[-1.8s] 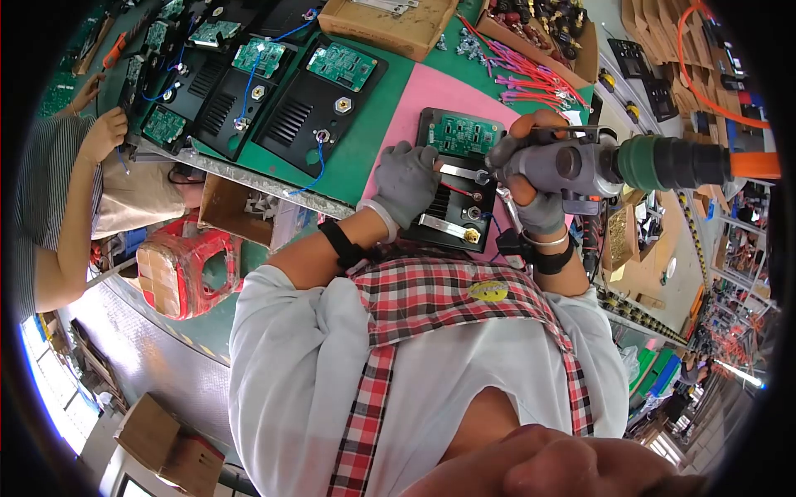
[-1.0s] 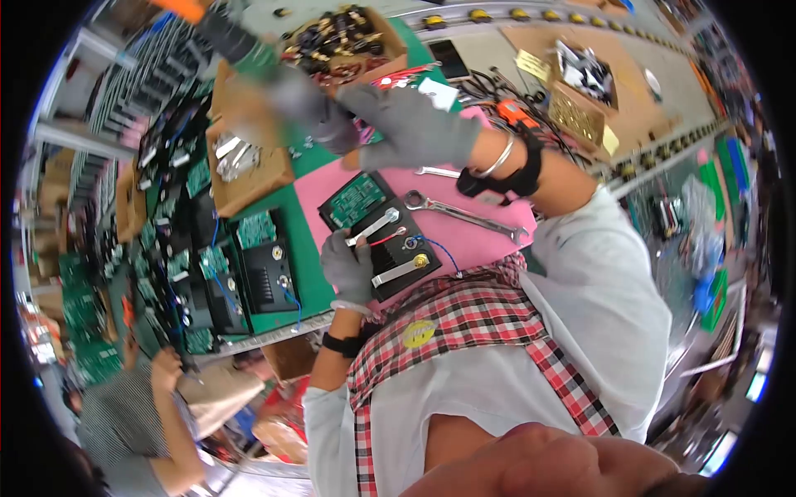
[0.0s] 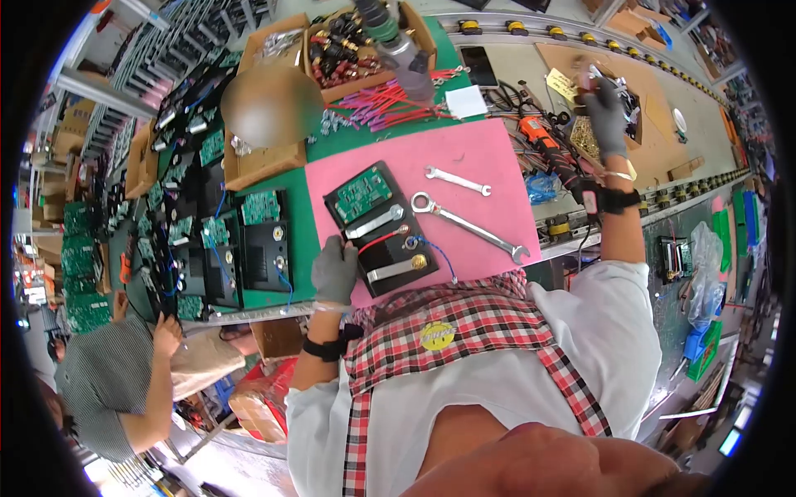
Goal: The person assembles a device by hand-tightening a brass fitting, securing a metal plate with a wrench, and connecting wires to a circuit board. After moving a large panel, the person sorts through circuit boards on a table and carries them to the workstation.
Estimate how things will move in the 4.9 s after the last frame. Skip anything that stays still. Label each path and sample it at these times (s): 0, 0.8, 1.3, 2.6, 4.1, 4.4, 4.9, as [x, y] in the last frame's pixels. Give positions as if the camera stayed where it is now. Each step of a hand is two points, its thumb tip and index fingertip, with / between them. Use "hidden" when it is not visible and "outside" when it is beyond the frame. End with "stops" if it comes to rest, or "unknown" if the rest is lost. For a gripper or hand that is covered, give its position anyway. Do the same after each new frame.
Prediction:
multicolored ribbon cable: [585, 82] [391, 205] [402, 187] [355, 182] [379, 179] [375, 183] [385, 213]
right hand: [585, 93]/[586, 81] [394, 203]/[379, 201] [391, 177]/[380, 174] [381, 191]/[377, 192] [390, 183]/[358, 172] [391, 188]/[369, 166] [409, 265]/[387, 251]

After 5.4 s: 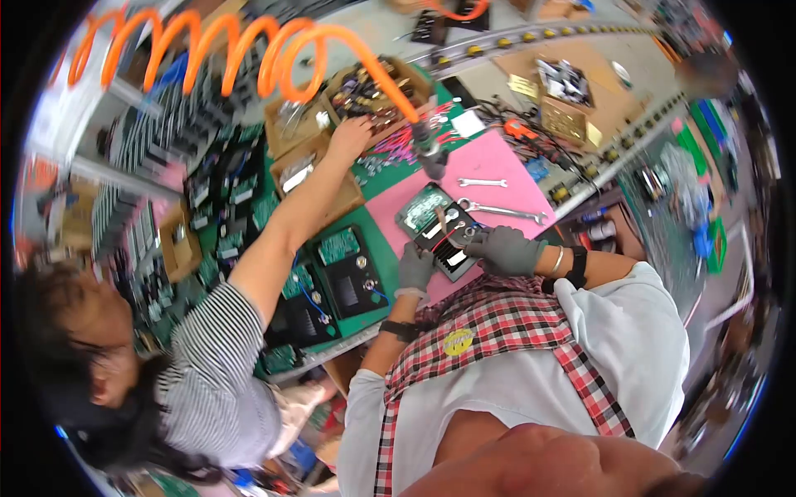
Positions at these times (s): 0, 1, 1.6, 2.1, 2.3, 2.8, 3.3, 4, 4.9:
large dark green panel: hidden [691, 336] [691, 336] [696, 337] [698, 334] [713, 335] [738, 341] [727, 342] [685, 140]
left hand: [427, 248]/[415, 245] [647, 270]/[644, 269] [697, 302]/[697, 302] [693, 315]/[694, 312] [692, 315]/[693, 311] [691, 314]/[692, 309] [724, 338]/[719, 337] [749, 319]/[746, 311] [637, 185]/[626, 187]
right hand: [483, 262]/[472, 255] [670, 317]/[671, 306] [676, 363]/[673, 361] [660, 344]/[656, 342] [664, 336]/[660, 341] [687, 346]/[684, 343] [715, 365]/[714, 361] [700, 356]/[695, 357] [751, 191]/[744, 190]

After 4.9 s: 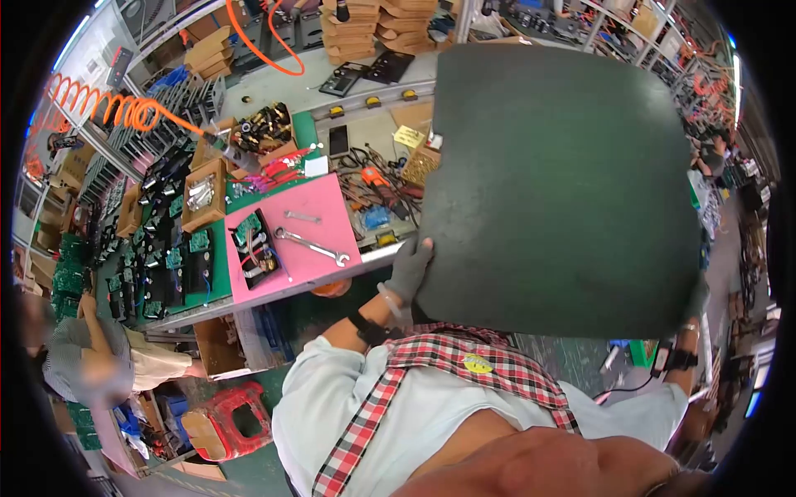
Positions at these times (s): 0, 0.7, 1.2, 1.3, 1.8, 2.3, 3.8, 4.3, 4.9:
large dark green panel: [560, 193] [469, 126] [487, 112] [487, 121] [449, 117] hidden hidden hidden hidden
left hand: [429, 241]/[429, 243] [400, 168]/[393, 181] [441, 160]/[432, 161] [436, 172]/[428, 171] [343, 299]/[334, 296] [386, 450]/[386, 450] outside outside unknown
right hand: [699, 270]/[688, 269] [564, 151]/[563, 153] [539, 135]/[539, 137] [513, 147]/[511, 144] [437, 179]/[425, 176] [333, 351]/[330, 349] [184, 481]/[186, 479] [139, 470]/[140, 468] [81, 431]/[79, 426]

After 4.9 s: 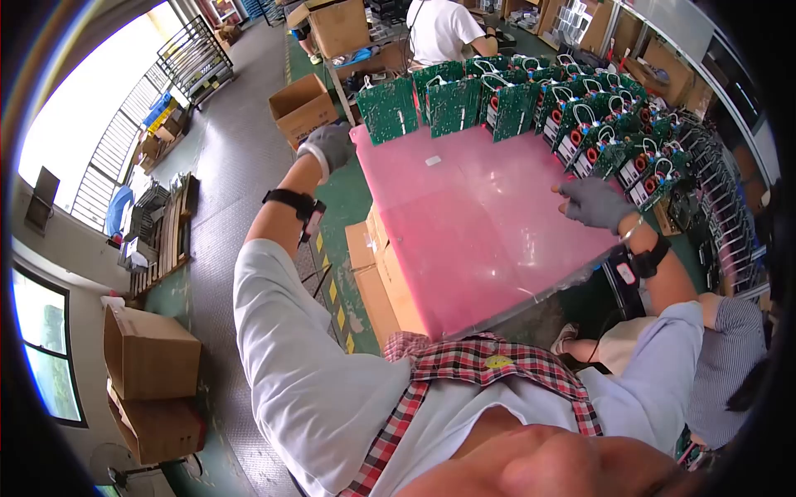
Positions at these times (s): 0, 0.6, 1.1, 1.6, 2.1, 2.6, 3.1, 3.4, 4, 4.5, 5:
green circuit board with coil: [388, 111] [391, 110] [391, 117] [396, 119] [407, 139] [435, 237] [487, 385] [507, 481] outside outside hidden
green circuit board with coil: [454, 107] [449, 104] [446, 113] [479, 151] [476, 156] [536, 251] [526, 470] outside outside outside hidden
left hand: [346, 152]/[340, 138] [388, 90]/[381, 81] [385, 100]/[386, 96] [388, 111]/[389, 106] [399, 144]/[400, 136] [420, 241]/[421, 228] [476, 415]/[492, 397] outside outside outside unknown
right hand: [562, 208]/[557, 189] [458, 93]/[438, 75] [461, 106]/[442, 97] [485, 137]/[468, 124] [486, 159]/[473, 138] [547, 250]/[545, 229] [529, 496]/[548, 483] outside outside outside unknown

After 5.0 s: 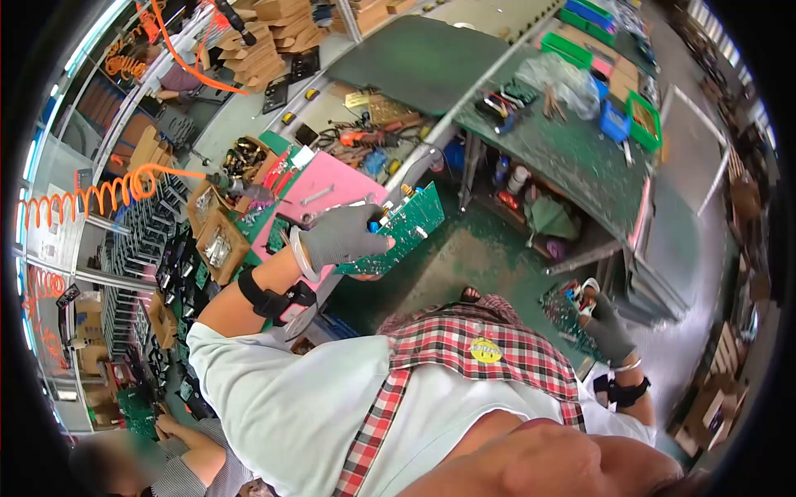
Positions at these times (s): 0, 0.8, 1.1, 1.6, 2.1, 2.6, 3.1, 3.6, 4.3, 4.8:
green circuit board with coil: [398, 231] [370, 40] [372, 35] [383, 56] [384, 59] [384, 59] [384, 59] [389, 42] stops
green circuit board with coil: [572, 313] [445, 15] [432, 26] [438, 40] [439, 43] [436, 40] [411, 23] stops
left hand: [388, 245]/[378, 224] [368, 41]/[359, 44] [383, 41]/[374, 39] [406, 67]/[395, 61] [385, 61]/[379, 56] [389, 60]/[380, 55] [389, 60]/[380, 54] [393, 42]/[386, 36] [398, 37]/[389, 32] [389, 40]/[381, 39]
right hand: [582, 321]/[586, 292] [444, 8]/[442, 3] [439, 39]/[425, 25] [453, 51]/[440, 40] [444, 38]/[441, 37] [442, 36]/[438, 34] [413, 17]/[414, 19] [416, 18]/[414, 18] [417, 20]/[412, 19] [427, 13]/[424, 10]

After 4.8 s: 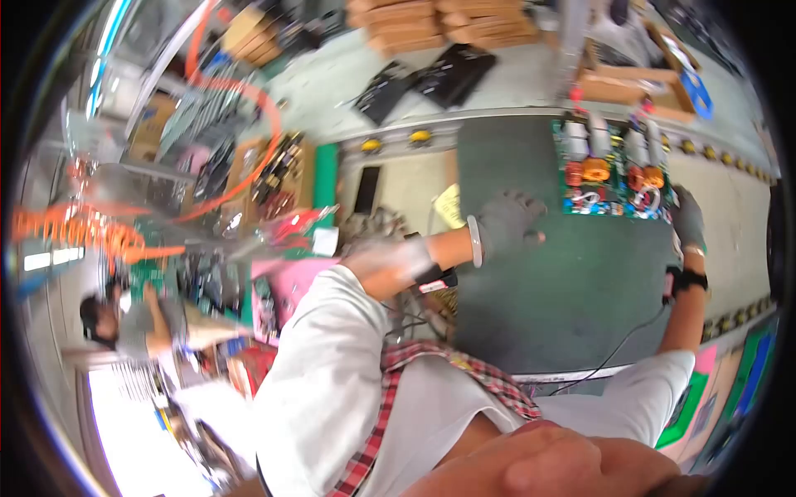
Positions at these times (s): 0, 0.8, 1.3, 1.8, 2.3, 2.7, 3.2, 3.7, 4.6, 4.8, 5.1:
black device panel with circuit board: [266, 308] [266, 308] [269, 307] [278, 329] [442, 234] [513, 164] [508, 169] stops
black device panel with circuit board: [515, 428] [515, 428] [515, 428] [546, 416] [565, 272] [549, 302] [543, 295] stops
multicolored ribbon cable: hidden hidden [270, 300] [274, 317] [445, 223] [515, 157] [508, 168] stops
multicolored ribbon cable: hidden hidden hidden hidden hidden hidden hidden [396, 256] [576, 281] [581, 271] [582, 268]
left hand: [538, 239]/[537, 211] [262, 315]/[262, 312] [258, 311]/[260, 311] [257, 337]/[262, 329] [409, 247]/[406, 238] [489, 181]/[487, 177] [337, 292]/[340, 291] [319, 362]/[322, 357] [493, 330]/[500, 307] [504, 321]/[509, 291] [504, 321]/[510, 288]
right hand: [669, 200]/[674, 186] [545, 455]/[551, 451] [496, 438]/[496, 431] [510, 444]/[523, 432] [568, 333]/[569, 321] [554, 348]/[555, 338] [460, 312]/[462, 303] [398, 257]/[399, 251] [571, 294]/[571, 288] [565, 291]/[567, 287] [565, 290]/[567, 289]

